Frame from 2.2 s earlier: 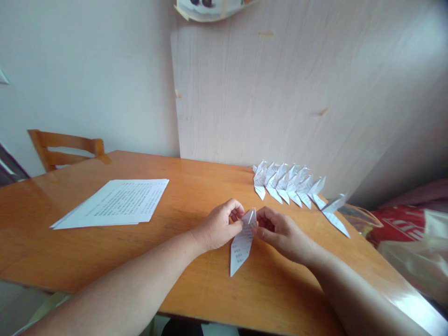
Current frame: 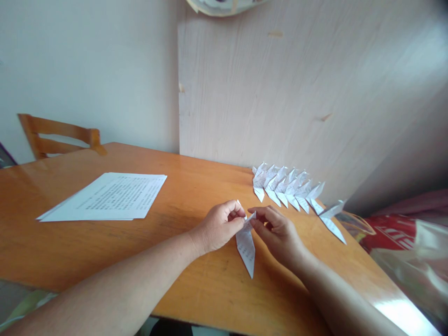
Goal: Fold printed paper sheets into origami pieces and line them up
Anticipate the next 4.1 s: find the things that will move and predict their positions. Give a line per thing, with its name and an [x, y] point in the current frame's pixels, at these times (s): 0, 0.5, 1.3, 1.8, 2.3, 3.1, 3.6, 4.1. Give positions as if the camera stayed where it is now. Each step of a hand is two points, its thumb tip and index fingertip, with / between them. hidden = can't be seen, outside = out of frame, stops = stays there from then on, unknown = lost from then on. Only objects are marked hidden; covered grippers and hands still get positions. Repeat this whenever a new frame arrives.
printed paper origami crane: [245, 240] [250, 231] stops
left hand: [245, 221]/[245, 221] [253, 223]/[247, 221] [254, 225]/[249, 223] [254, 222]/[248, 222] [252, 219]/[250, 221] stops

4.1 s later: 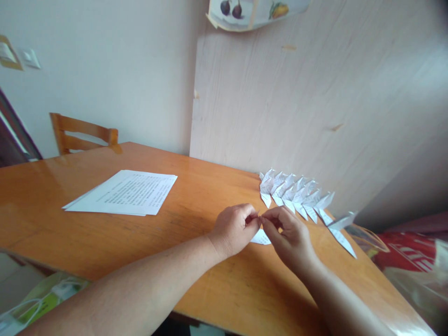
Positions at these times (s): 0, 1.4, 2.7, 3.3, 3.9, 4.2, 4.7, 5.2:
printed paper origami crane: [260, 236] [260, 243] [254, 244] stops
left hand: [259, 221]/[256, 226] [259, 220]/[257, 227] [255, 225]/[253, 227] [253, 237]/[251, 234] [256, 231]/[238, 237] [256, 232]/[235, 235] [254, 232]/[235, 235] [259, 233]/[252, 233]
right hand: [265, 221]/[265, 224] [267, 218]/[265, 217] [271, 220]/[267, 216] [264, 228]/[262, 227] [263, 233]/[264, 238] [264, 234]/[265, 239] [264, 231]/[268, 238] [260, 229]/[260, 229]

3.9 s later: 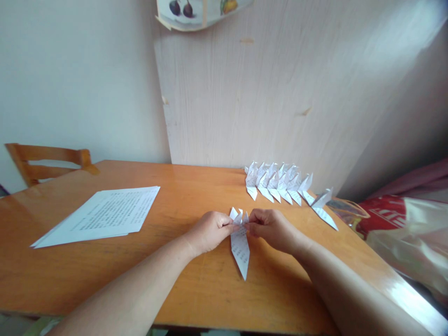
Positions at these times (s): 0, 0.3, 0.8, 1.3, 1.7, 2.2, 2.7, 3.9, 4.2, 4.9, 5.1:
left hand: [241, 227]/[225, 236] [241, 228]/[222, 235] [239, 228]/[222, 235] [243, 229]/[238, 230] [234, 212]/[241, 205] [236, 213]/[243, 212] [237, 214]/[239, 215] [237, 216]/[240, 211] [239, 214]/[243, 213] [241, 217]/[240, 218] [239, 217]/[239, 219]
right hand: [249, 227]/[251, 231] [250, 227]/[252, 232] [249, 225]/[254, 230] [244, 224]/[245, 224] [240, 218]/[243, 221] [239, 217]/[244, 222] [240, 217]/[244, 223] [240, 218]/[243, 222] [244, 216]/[247, 217] [246, 214]/[248, 216] [242, 219]/[245, 219]

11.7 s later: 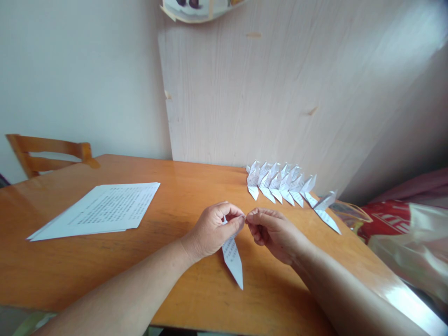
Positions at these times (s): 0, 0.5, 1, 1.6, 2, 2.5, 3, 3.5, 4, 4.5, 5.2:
printed paper origami crane: [230, 249] [236, 249] [232, 244] [230, 242] [232, 237] [240, 238] [244, 216] [247, 221] [251, 223] [247, 222] [256, 234]
left hand: [246, 220]/[244, 222] [244, 219]/[243, 224] [243, 215]/[241, 219] [232, 230]/[233, 228] [237, 232]/[237, 231] [224, 220]/[230, 215] [211, 203]/[214, 200] [222, 215]/[224, 215] [247, 229]/[239, 224] [243, 223]/[239, 225] [251, 232]/[246, 234]
right hand: [249, 218]/[253, 225] [249, 218]/[252, 221] [251, 215]/[252, 218] [253, 213]/[253, 214] [252, 225]/[245, 221] [260, 238]/[254, 235] [262, 216]/[262, 213] [276, 226]/[277, 227] [303, 261]/[304, 264] stops

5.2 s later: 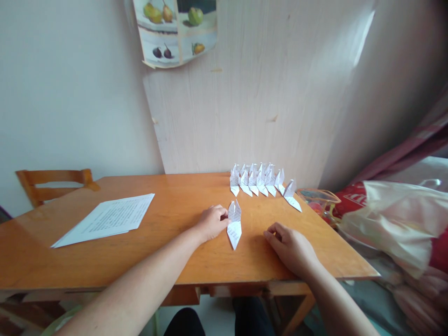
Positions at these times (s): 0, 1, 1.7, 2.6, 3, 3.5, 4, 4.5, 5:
printed paper origami crane: [234, 222] [235, 223] [235, 223] [235, 224] [234, 223] [248, 209] [269, 191] [274, 191] [276, 195]
left hand: [230, 221]/[226, 223] [230, 221]/[226, 224] [230, 221]/[226, 224] [230, 221]/[226, 225] [229, 220]/[226, 224] [245, 206]/[241, 209] [266, 191]/[261, 194] [271, 192]/[267, 194] [273, 195]/[269, 196]
right hand: [268, 233]/[270, 238] [269, 234]/[270, 238] [269, 234]/[270, 239] [268, 234]/[270, 240] [268, 234]/[270, 239] [268, 236]/[269, 239] [284, 236]/[283, 237] [284, 238]/[282, 238] [284, 240]/[281, 239]

